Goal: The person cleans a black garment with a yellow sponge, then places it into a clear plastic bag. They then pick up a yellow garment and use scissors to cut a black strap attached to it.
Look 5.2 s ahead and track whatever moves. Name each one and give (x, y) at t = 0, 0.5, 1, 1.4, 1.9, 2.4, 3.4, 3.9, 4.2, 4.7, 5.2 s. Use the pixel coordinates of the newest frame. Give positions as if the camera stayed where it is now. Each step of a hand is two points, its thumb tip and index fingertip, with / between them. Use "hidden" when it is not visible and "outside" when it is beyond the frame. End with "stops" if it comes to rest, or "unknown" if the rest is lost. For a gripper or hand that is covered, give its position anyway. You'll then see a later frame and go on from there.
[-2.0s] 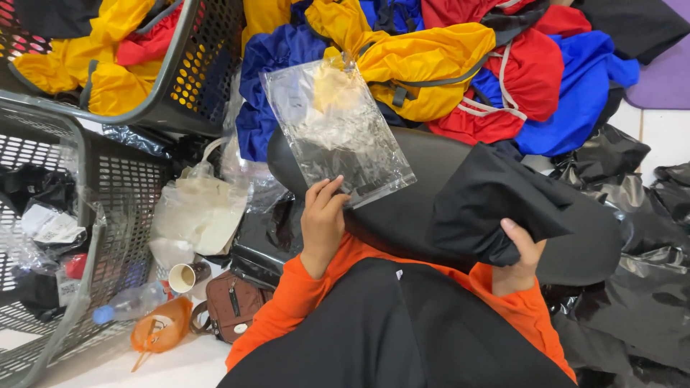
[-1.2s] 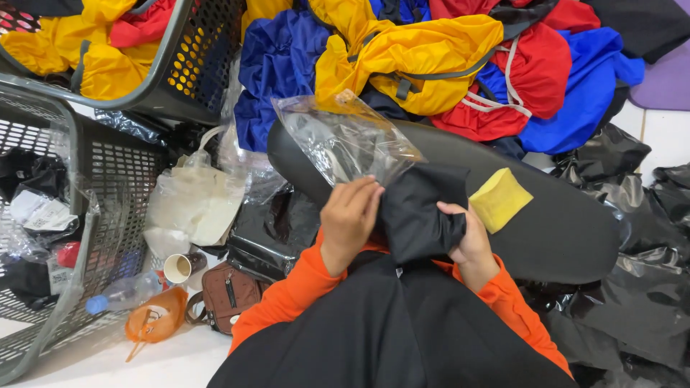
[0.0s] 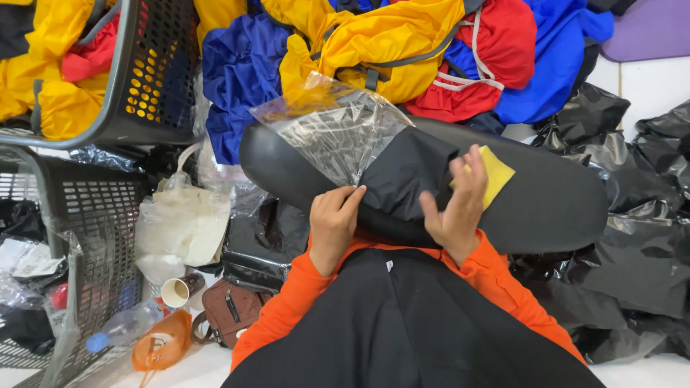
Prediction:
black fabric garment: (408, 175) (386, 173) (384, 165) (377, 162) (355, 154) (363, 172) (348, 160) (335, 143) (330, 133) (365, 147) (375, 175)
clear plastic bag: (336, 129) (333, 122) (326, 127) (333, 128) (314, 130) (330, 144) (328, 140) (325, 136) (323, 134) (364, 153) (370, 171)
left hand: (356, 194)/(367, 186) (347, 193)/(340, 171) (345, 191)/(343, 176) (356, 186)/(322, 171) (350, 192)/(318, 168) (385, 218)/(369, 191) (361, 247)/(353, 217) (347, 210)/(365, 183) (355, 210)/(369, 183) (367, 226)/(381, 201) (323, 210)/(341, 189)
right hand: (419, 191)/(455, 158) (393, 186)/(371, 177) (396, 180)/(374, 174) (382, 174)/(364, 159) (361, 158)/(346, 154) (366, 189)/(357, 166) (373, 207)/(350, 197) (355, 199)/(335, 178) (327, 185)/(318, 149) (356, 209)/(351, 159) (434, 203)/(423, 198)

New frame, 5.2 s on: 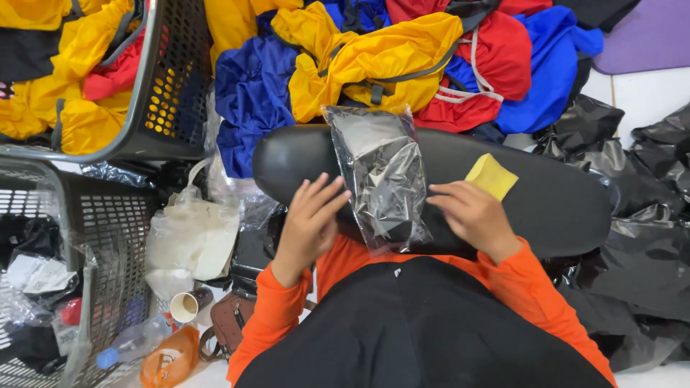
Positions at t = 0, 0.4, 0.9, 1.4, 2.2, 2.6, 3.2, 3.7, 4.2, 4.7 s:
black fabric garment: (383, 178) (379, 170) (375, 167) (388, 177) (398, 186) (402, 193) (406, 204) (404, 202) (403, 193) (401, 193)
clear plastic bag: (377, 175) (373, 170) (371, 176) (385, 196) (399, 207) (405, 219) (406, 204) (406, 199) (403, 190) (401, 191)
left hand: (332, 214)/(350, 193) (348, 197)/(354, 197) (337, 198)/(348, 196) (357, 212)/(365, 209) (352, 226)/(357, 226) (365, 234)/(373, 230) (372, 219)/(378, 221) (367, 208)/(372, 217) (419, 224)/(408, 189) (416, 211)/(408, 173)
right hand: (441, 205)/(430, 200) (412, 206)/(407, 212) (407, 217)/(402, 218) (430, 245)/(443, 247) (453, 226)/(445, 217) (481, 281)/(442, 231) (471, 215)/(451, 226) (466, 203)/(475, 185) (385, 216)/(384, 188) (392, 213)/(384, 187)

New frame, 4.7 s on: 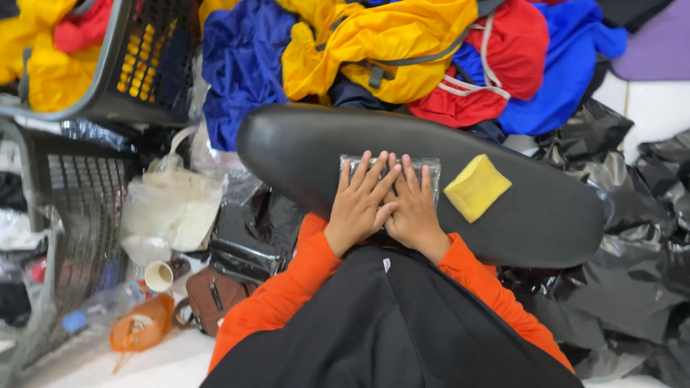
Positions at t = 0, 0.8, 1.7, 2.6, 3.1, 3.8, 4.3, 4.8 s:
black fabric garment: (389, 185) (391, 206) (404, 194) (470, 146) (432, 206) (390, 217) (382, 228) (384, 227)
clear plastic bag: (389, 183) (391, 206) (404, 194) (470, 144) (432, 206) (390, 217) (382, 228) (384, 227)
black plastic mailer bag: hidden hidden (252, 211) (344, 139) (348, 136) (345, 142) (333, 147) (354, 152)
left hand: (401, 206)/(399, 166) (274, 218)/(261, 202) (207, 224)/(211, 220) (370, 208)/(369, 182) (360, 189)/(363, 190) (352, 195)/(366, 179) (339, 205)/(359, 193) (340, 205)/(364, 201)
right hand: (378, 203)/(374, 176) (400, 193)/(399, 151) (404, 167)/(413, 165) (511, 134)/(518, 122) (468, 182)/(479, 154) (414, 188)/(398, 175) (391, 188)/(390, 167) (396, 189)/(417, 190)

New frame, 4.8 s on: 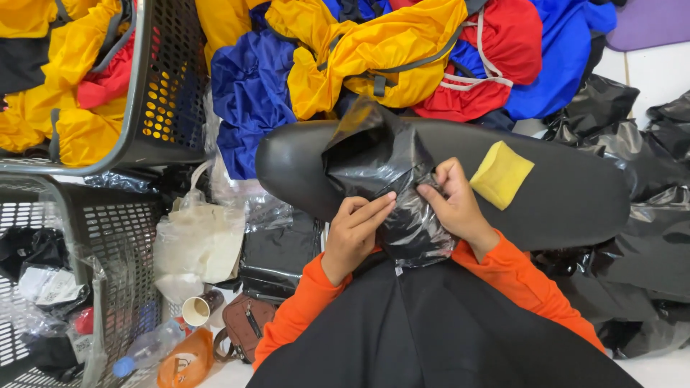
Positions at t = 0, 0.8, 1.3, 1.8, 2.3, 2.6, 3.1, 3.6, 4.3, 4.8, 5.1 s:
black fabric garment: (417, 224) (431, 207) (446, 206) (458, 206) (456, 209) (455, 210) (469, 209) hidden hidden hidden hidden
clear plastic bag: (417, 224) (431, 207) (446, 206) (460, 203) (461, 209) (458, 211) (473, 210) hidden hidden hidden hidden
black plastic mailer bag: (375, 156) (382, 137) (394, 145) (370, 158) (366, 138) (373, 133) (396, 127) (384, 145) (397, 174) (400, 174) (399, 181)
left hand: (373, 209)/(397, 200) (392, 199)/(411, 185) (401, 208)/(427, 193) (421, 213)/(421, 198) (430, 197)/(423, 187) (415, 191)/(419, 184) (435, 202)/(442, 206) (465, 220)/(470, 225) (412, 220)/(410, 177) (381, 237)/(402, 241) (381, 245)/(394, 236)
right hand: (421, 185)/(442, 182) (518, 212)/(459, 167) (457, 207)/(465, 173) (447, 206)/(463, 178) (446, 206)/(451, 197) (447, 211)/(452, 200) (457, 203)/(463, 192) (436, 201)/(444, 197) (421, 230)/(417, 210) (468, 216)/(449, 222) (467, 223)/(455, 225)

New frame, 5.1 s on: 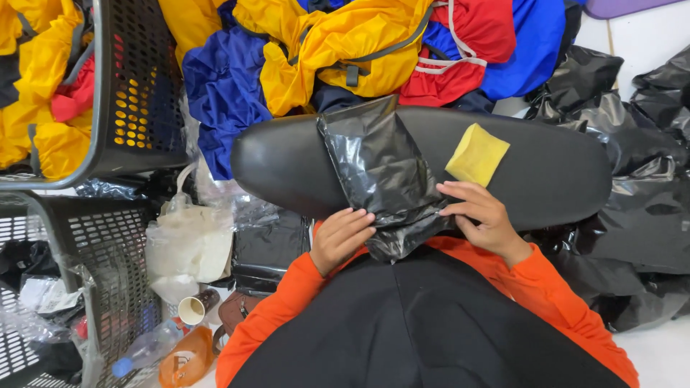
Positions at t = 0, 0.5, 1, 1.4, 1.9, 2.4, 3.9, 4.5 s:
black plastic mailer bag: (379, 172) (380, 170) (383, 163) (383, 157) (381, 151) (381, 153) (387, 170) (398, 172)
left hand: (365, 238)/(377, 229) (348, 217)/(358, 213) (406, 229)/(422, 211) (405, 207)/(412, 177) (401, 202)/(401, 177) (395, 195)/(401, 176) (296, 136)/(319, 110) (375, 171)/(362, 139)
right hand: (452, 210)/(439, 213) (440, 196)/(436, 198) (428, 185)/(428, 188) (427, 158)/(436, 144) (370, 186)/(374, 140) (372, 179)/(373, 139) (379, 219)/(385, 162) (445, 178)/(439, 163)

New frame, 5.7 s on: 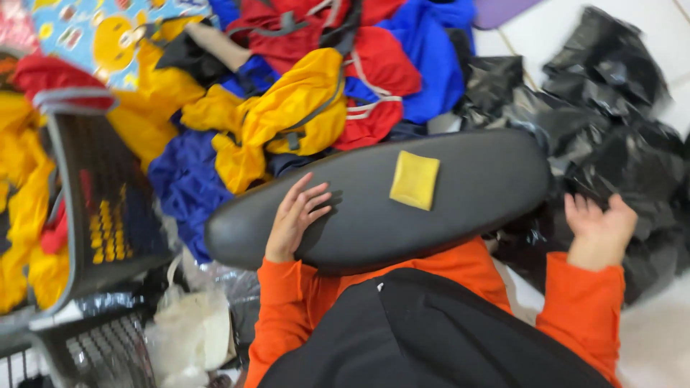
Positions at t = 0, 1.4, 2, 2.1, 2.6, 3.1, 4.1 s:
yellow garment with gray trim: (296, 102) (313, 143) (313, 127) (322, 134) (339, 138) (337, 138) (330, 130)
left hand: (302, 197)/(310, 176) (255, 132)/(247, 95) (313, 146)/(321, 137) (306, 144)/(313, 126) (296, 146)/(312, 144) (293, 151)/(313, 135) (304, 123)/(314, 127)
right hand: (613, 195)/(596, 184) (357, 127)/(349, 111) (326, 145)/(313, 102) (337, 128)/(329, 111) (360, 78)/(367, 73) (364, 74)/(373, 68) (313, 131)/(307, 122)

